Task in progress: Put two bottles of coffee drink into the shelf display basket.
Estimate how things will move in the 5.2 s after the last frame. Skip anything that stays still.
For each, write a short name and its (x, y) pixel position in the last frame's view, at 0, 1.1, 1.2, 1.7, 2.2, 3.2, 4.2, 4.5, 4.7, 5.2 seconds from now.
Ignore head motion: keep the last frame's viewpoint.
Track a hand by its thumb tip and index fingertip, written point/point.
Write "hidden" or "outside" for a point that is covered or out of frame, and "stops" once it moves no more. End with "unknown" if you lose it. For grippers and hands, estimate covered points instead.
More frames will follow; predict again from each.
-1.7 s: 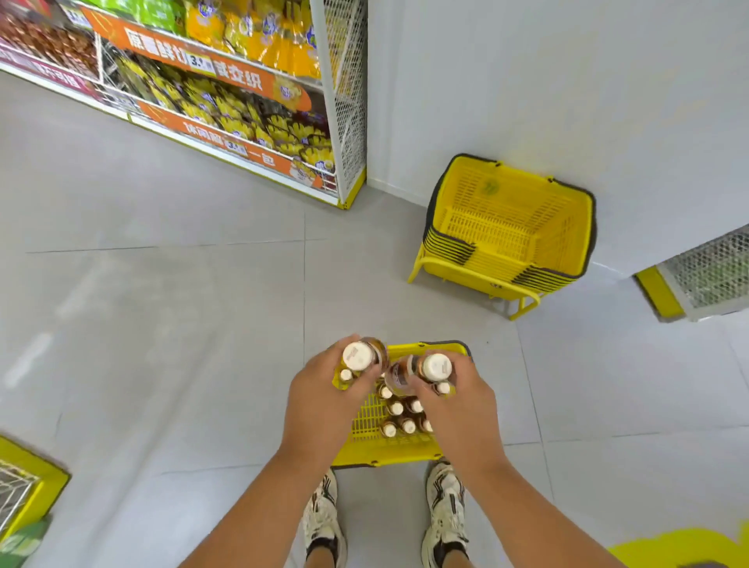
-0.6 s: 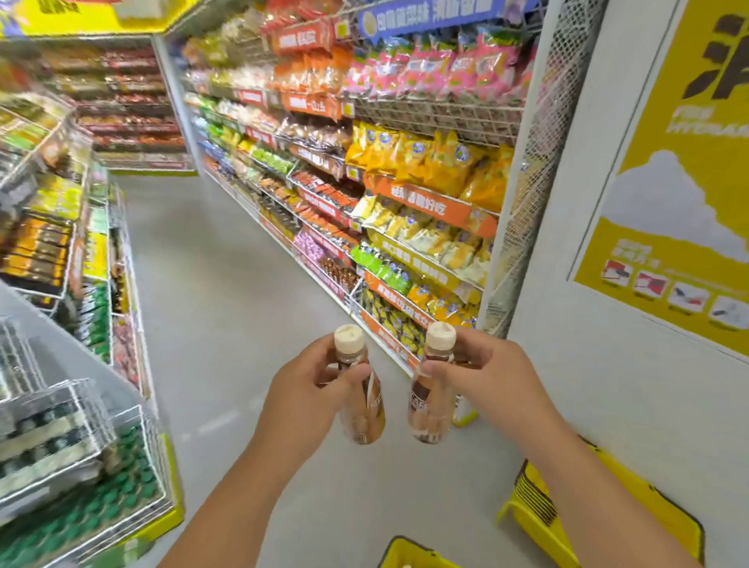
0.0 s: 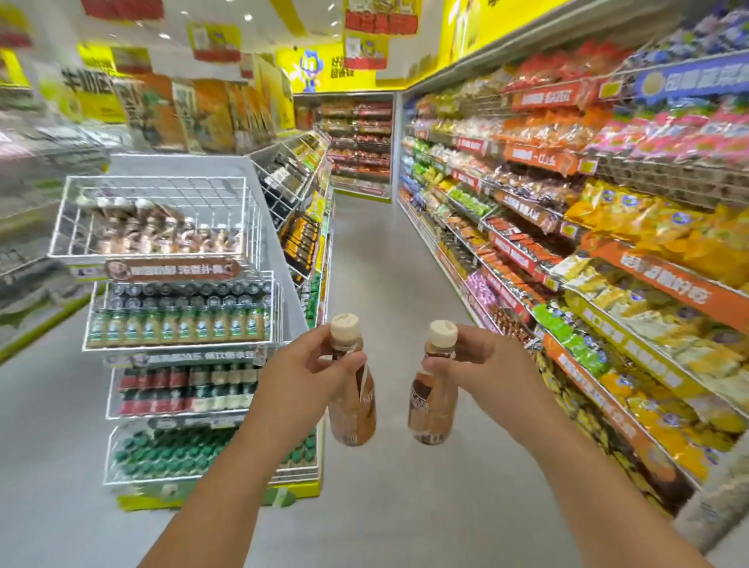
Nescafe coffee bottle: (350, 386) (159, 244) (160, 235) (171, 217) (202, 230) (224, 247) (213, 238) stops
Nescafe coffee bottle: (434, 389) (210, 238) (207, 230) (201, 217) (223, 232) (236, 246) (236, 238) stops
left hand: (361, 356)/(360, 331) (162, 222)/(160, 218) (164, 215)/(162, 212) (179, 197)/(175, 199) (209, 210)/(206, 215) (228, 224)/(225, 225) (208, 233)/(211, 214) (192, 234)/(193, 214) (181, 234)/(179, 213) (160, 257)/(157, 228)
right hand: (430, 368)/(429, 344) (207, 225)/(207, 216) (206, 219)/(206, 211) (200, 203)/(208, 204) (221, 216)/(229, 218) (239, 231)/(245, 228) (217, 230)/(229, 220) (203, 235)/(219, 218) (192, 234)/(209, 214) (176, 256)/(197, 232)

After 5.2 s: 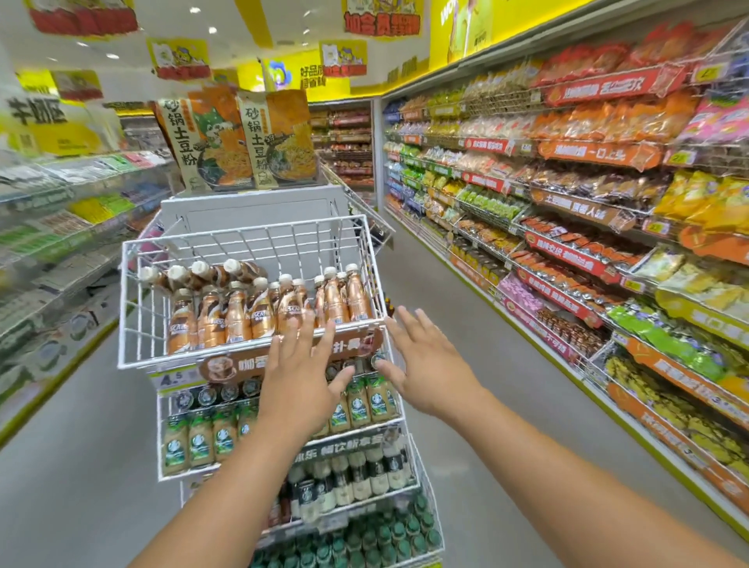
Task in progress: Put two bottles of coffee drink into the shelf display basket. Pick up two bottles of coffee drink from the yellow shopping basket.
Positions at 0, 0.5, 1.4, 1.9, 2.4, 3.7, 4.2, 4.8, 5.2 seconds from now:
left hand: (352, 360)/(329, 313) (483, 478)/(461, 399) unknown
right hand: (378, 357)/(388, 311) (524, 495)/(554, 427) unknown

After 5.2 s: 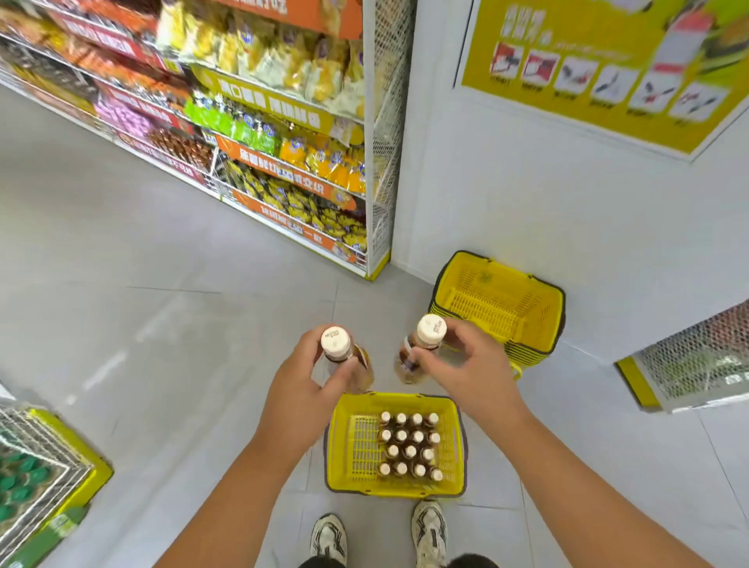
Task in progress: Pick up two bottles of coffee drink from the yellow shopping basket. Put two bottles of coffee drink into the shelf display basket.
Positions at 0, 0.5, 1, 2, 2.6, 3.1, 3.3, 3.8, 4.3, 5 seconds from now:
Nescafe coffee bottle: (348, 361) (290, 277) outside hidden hidden hidden hidden hidden hidden hidden
Nescafe coffee bottle: (419, 350) (403, 257) outside hidden hidden hidden hidden hidden hidden outside
left hand: (352, 363)/(343, 334) (287, 217)/(267, 155) unknown
right hand: (413, 354)/(425, 328) (398, 215)/(397, 175) unknown

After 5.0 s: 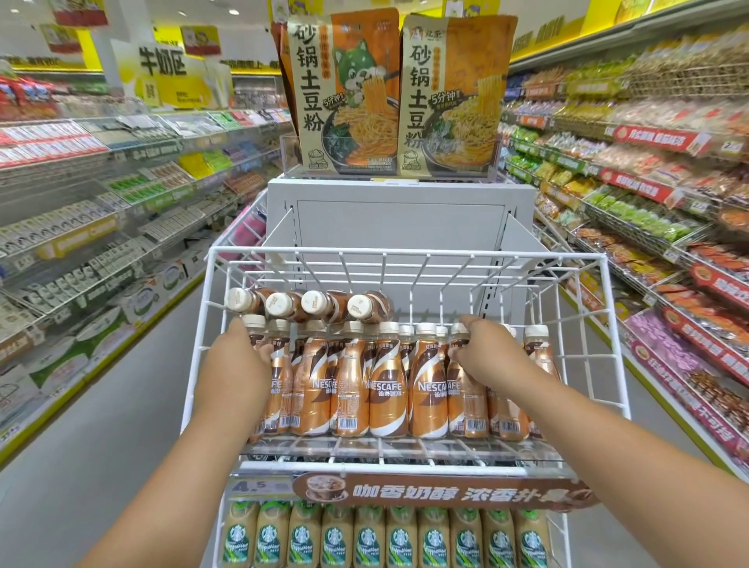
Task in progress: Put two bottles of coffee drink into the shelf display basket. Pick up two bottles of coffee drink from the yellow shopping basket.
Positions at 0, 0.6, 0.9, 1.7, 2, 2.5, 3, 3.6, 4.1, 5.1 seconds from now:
Nescafe coffee bottle: (260, 369) (251, 347) (247, 338) (247, 338) (247, 338) (247, 338) hidden hidden hidden hidden
left hand: (259, 344)/(244, 340) (253, 363)/(251, 355) (270, 376)/(252, 352) (305, 453)/(275, 384) (295, 535)/(279, 427) outside unknown
right hand: (456, 349)/(465, 315) (452, 354)/(466, 310) (447, 354)/(462, 316) (453, 441)/(463, 371) outside/(481, 459) outside unknown

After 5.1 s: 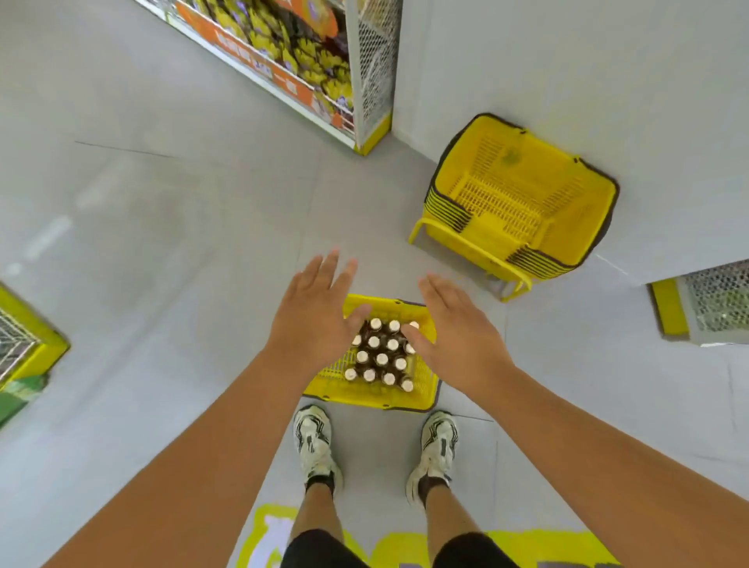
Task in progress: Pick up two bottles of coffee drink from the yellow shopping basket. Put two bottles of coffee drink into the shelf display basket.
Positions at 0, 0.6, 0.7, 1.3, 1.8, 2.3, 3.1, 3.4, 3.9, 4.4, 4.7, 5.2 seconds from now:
Nescafe coffee bottle: (356, 324) (356, 324) (356, 324) (358, 323) (354, 320) (351, 284) hidden hidden hidden hidden hidden hidden
Nescafe coffee bottle: (376, 326) (376, 326) (376, 326) (374, 325) (374, 322) (386, 292) hidden hidden hidden hidden hidden hidden
left hand: (365, 301)/(345, 259) (357, 334)/(346, 310) (358, 333)/(347, 311) (361, 327)/(357, 313) (357, 325)/(354, 313) (356, 288)/(348, 265) unknown
right hand: (404, 323)/(420, 277) (377, 332)/(385, 310) (375, 332)/(382, 310) (374, 328)/(374, 314) (373, 326)/(374, 319) (387, 302)/(390, 284) unknown

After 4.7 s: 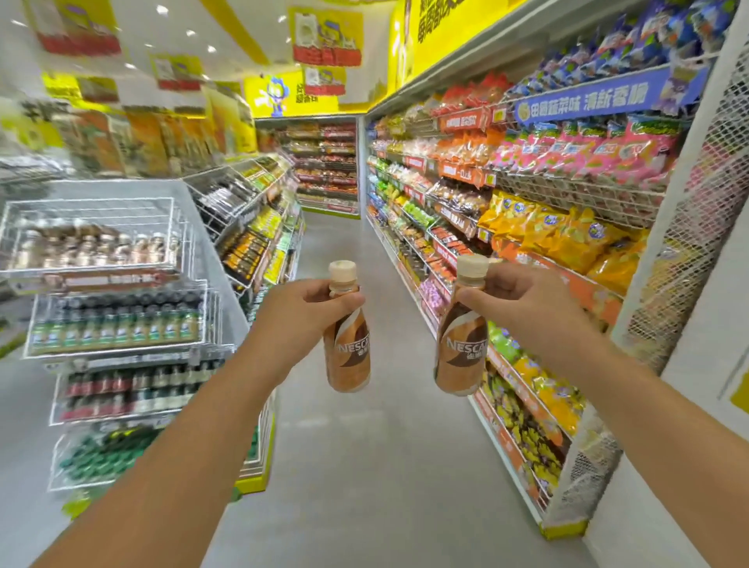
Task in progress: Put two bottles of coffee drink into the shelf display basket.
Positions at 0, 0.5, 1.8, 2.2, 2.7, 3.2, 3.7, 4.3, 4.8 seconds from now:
Nescafe coffee bottle: (346, 331) (52, 353) outside outside outside (15, 237) (21, 240) (20, 240) (28, 224)
Nescafe coffee bottle: (462, 331) (157, 344) outside outside (1, 220) (18, 227) (30, 234) (21, 229) (22, 216)
left hand: (362, 294)/(361, 289) (77, 298)/(80, 297) outside outside (25, 221)/(8, 231) (46, 235)/(26, 240) (51, 236)/(34, 238) (43, 235)/(42, 232) (58, 245)/(51, 228)
right hand: (462, 293)/(455, 276) (188, 294)/(179, 289) (18, 219)/(23, 218) (17, 211)/(27, 211) (35, 220)/(51, 226) (53, 233)/(56, 237) (57, 237)/(72, 246) (59, 235)/(75, 234) (62, 238)/(76, 223)

